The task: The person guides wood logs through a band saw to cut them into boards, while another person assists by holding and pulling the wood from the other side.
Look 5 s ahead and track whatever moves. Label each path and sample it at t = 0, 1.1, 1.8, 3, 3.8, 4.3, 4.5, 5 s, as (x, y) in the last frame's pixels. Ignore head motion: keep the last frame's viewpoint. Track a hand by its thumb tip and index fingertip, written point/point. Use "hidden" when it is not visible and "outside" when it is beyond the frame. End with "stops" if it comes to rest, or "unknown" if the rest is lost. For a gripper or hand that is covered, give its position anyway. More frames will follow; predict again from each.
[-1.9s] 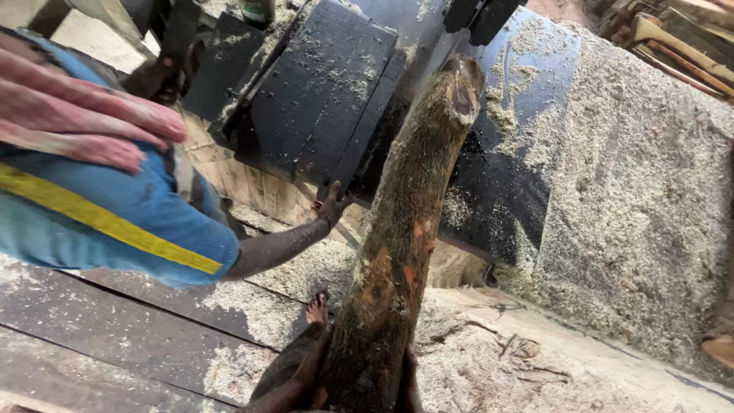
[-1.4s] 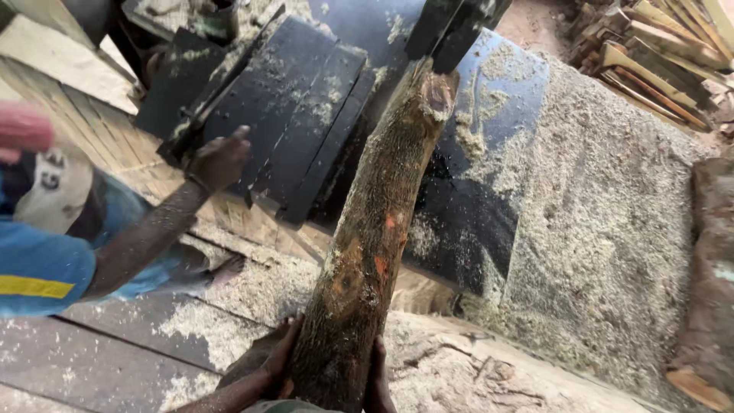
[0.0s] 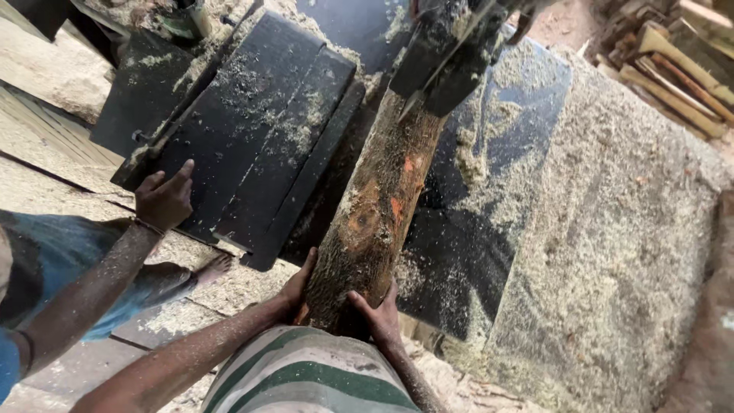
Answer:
thick bark-covered log: (384, 189) (389, 157) (397, 157) (397, 134) (401, 132) (401, 135) (403, 116) (502, 225)
left hand: (311, 253)/(339, 270) (363, 240)/(314, 235) (356, 231)/(330, 247) (381, 190)/(378, 200) (379, 245)/(373, 250) (350, 273)/(343, 267) (351, 274)/(344, 268) (283, 313)/(278, 313)
right hand: (351, 296)/(390, 274) (374, 237)/(403, 225) (390, 221)/(409, 213) (408, 189)/(424, 183) (431, 133)/(446, 138) (449, 103)/(451, 104) (458, 98)/(457, 105) (469, 202)/(468, 200)

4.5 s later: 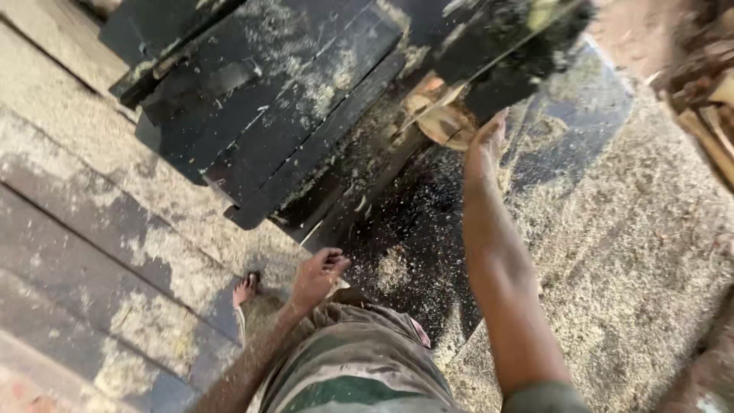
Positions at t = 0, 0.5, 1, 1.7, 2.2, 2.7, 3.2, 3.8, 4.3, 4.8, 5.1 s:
thick bark-covered log: (445, 111) (503, 264) stops
narrow dark bark-covered slab: hidden hidden hidden hidden (426, 279) (256, 386) (273, 324) (346, 225) (377, 196) (377, 196) (391, 184)
left hand: (344, 264)/(340, 254) (269, 281)/(264, 279) (294, 290)/(289, 282) (308, 298)/(301, 292) (378, 359)/(375, 349) outside/(192, 407) outside/(191, 397) (265, 334)/(258, 304) (315, 274)/(289, 252) (275, 279)/(292, 258) (296, 254)/(317, 229)
right hand: (510, 109)/(506, 114) (488, 221)/(487, 219) (451, 264)/(449, 256) (408, 339)/(416, 328) outside outside/(270, 410) (228, 396)/(275, 381) (302, 297)/(338, 289) (350, 234)/(388, 228) (290, 306)/(331, 280) (315, 278)/(353, 252)

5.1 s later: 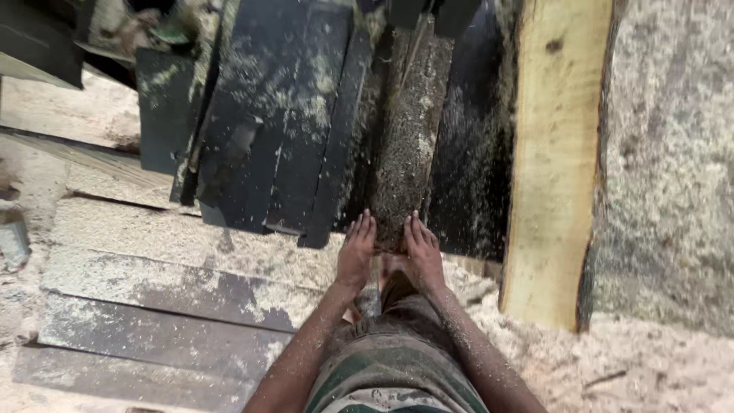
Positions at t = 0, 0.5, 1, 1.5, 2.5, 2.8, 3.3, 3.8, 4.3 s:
narrow dark bark-covered slab: (409, 138) (416, 84) (438, 55) (438, 55) (356, 275) (365, 214) (375, 131) (373, 117) (273, 4)
left hand: (365, 245)/(371, 214) (395, 192)/(388, 174) (302, 235)/(314, 230) (323, 286)/(341, 294) (319, 404)/(321, 405) (325, 354)/(335, 356) (345, 232)/(355, 242) (372, 193)/(363, 197) (528, 282)/(515, 267)
right hand: (392, 256)/(412, 218) (408, 155)/(428, 103) (394, 141)/(414, 121) (360, 193)/(364, 174) (337, 384)/(368, 347) (349, 298)/(378, 268) (376, 175)/(401, 145) (610, 277)/(615, 278) (583, 268)/(549, 274)

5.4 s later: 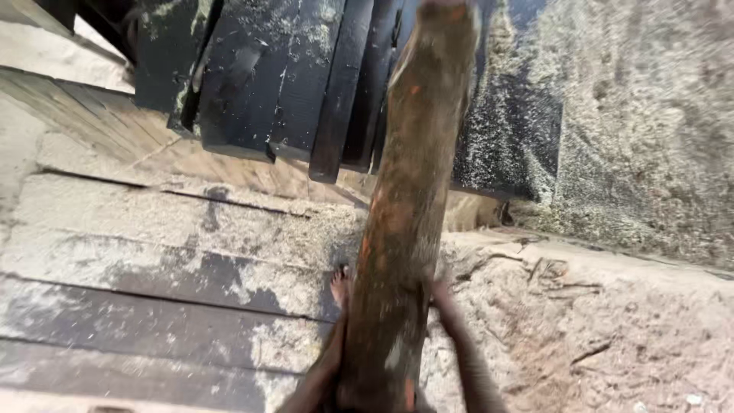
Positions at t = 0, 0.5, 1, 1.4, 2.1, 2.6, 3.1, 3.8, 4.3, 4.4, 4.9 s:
thick bark-covered log: (407, 212) (389, 250) (398, 197) (401, 164) (410, 100) (414, 54) (419, 46) (418, 21) (423, 13) (421, 17) outside
left hand: (350, 297)/(371, 301) (341, 383)/(342, 366) (352, 338)/(344, 325) (357, 298)/(344, 290) (405, 215)/(354, 187) (416, 135)/(364, 114) (408, 123)/(368, 113) (378, 75)/(377, 77) (385, 42)/(380, 42) (384, 92)/(381, 91) (329, 181)/(324, 194)
right hand: (428, 269)/(433, 268) (403, 328)/(423, 313) (410, 272)/(427, 266) (415, 232)/(435, 232) (408, 178)/(440, 166) (421, 97)/(448, 94) (423, 104)/(453, 101) (430, 89)/(452, 75) (446, 4)/outside outside (399, 51)/(414, 38)

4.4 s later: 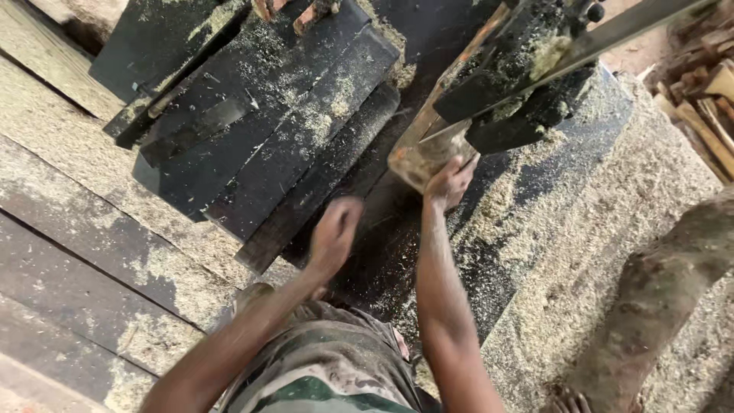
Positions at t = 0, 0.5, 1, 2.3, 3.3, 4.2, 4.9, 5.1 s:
thick bark-covered log: (434, 149) (467, 143) (467, 143) (280, 338) (309, 264) (376, 175) (367, 194) (365, 199)
long black guide strip: (321, 178) (323, 169) (312, 166) (323, 161) stops
left hand: (354, 216)/(354, 209) (264, 255)/(255, 258) (251, 263)/(215, 248) outside (190, 344)/(200, 356) (318, 289)/(304, 213) (270, 277)/(271, 244) (261, 269)/(270, 247)
right hand: (466, 149)/(482, 151) (391, 181)/(413, 173) (295, 199)/(320, 176) (320, 365)/(319, 340) (410, 315)/(400, 287) (414, 311)/(392, 285) (306, 304)/(332, 286) (304, 306)/(332, 287)

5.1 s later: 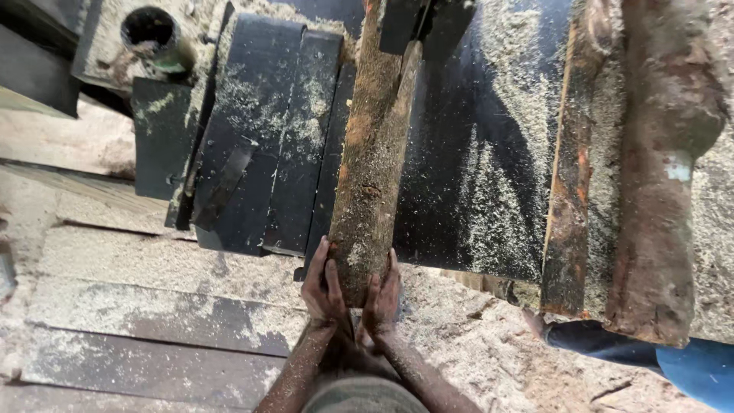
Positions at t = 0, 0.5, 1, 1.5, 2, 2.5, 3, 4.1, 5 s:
thick bark-covered log: (373, 155) (376, 128) (382, 98) (380, 77) (383, 40) (486, 14) (486, 14) (460, 243) (393, 367)
left hand: (325, 259)/(323, 240) (334, 212)/(331, 196) (343, 154)/(340, 140) (352, 107)/(350, 95) (363, 37)/(363, 28) (313, 204)/(313, 191) (304, 288)/(310, 280) (335, 274)/(353, 270) outside
right hand: (377, 274)/(394, 251) (384, 231)/(398, 209) (388, 171)/(406, 149) (455, 233)/(469, 212) (455, 253)/(475, 225) (450, 250)/(473, 222) (486, 214)/(510, 201) (455, 365)/(510, 336) outside

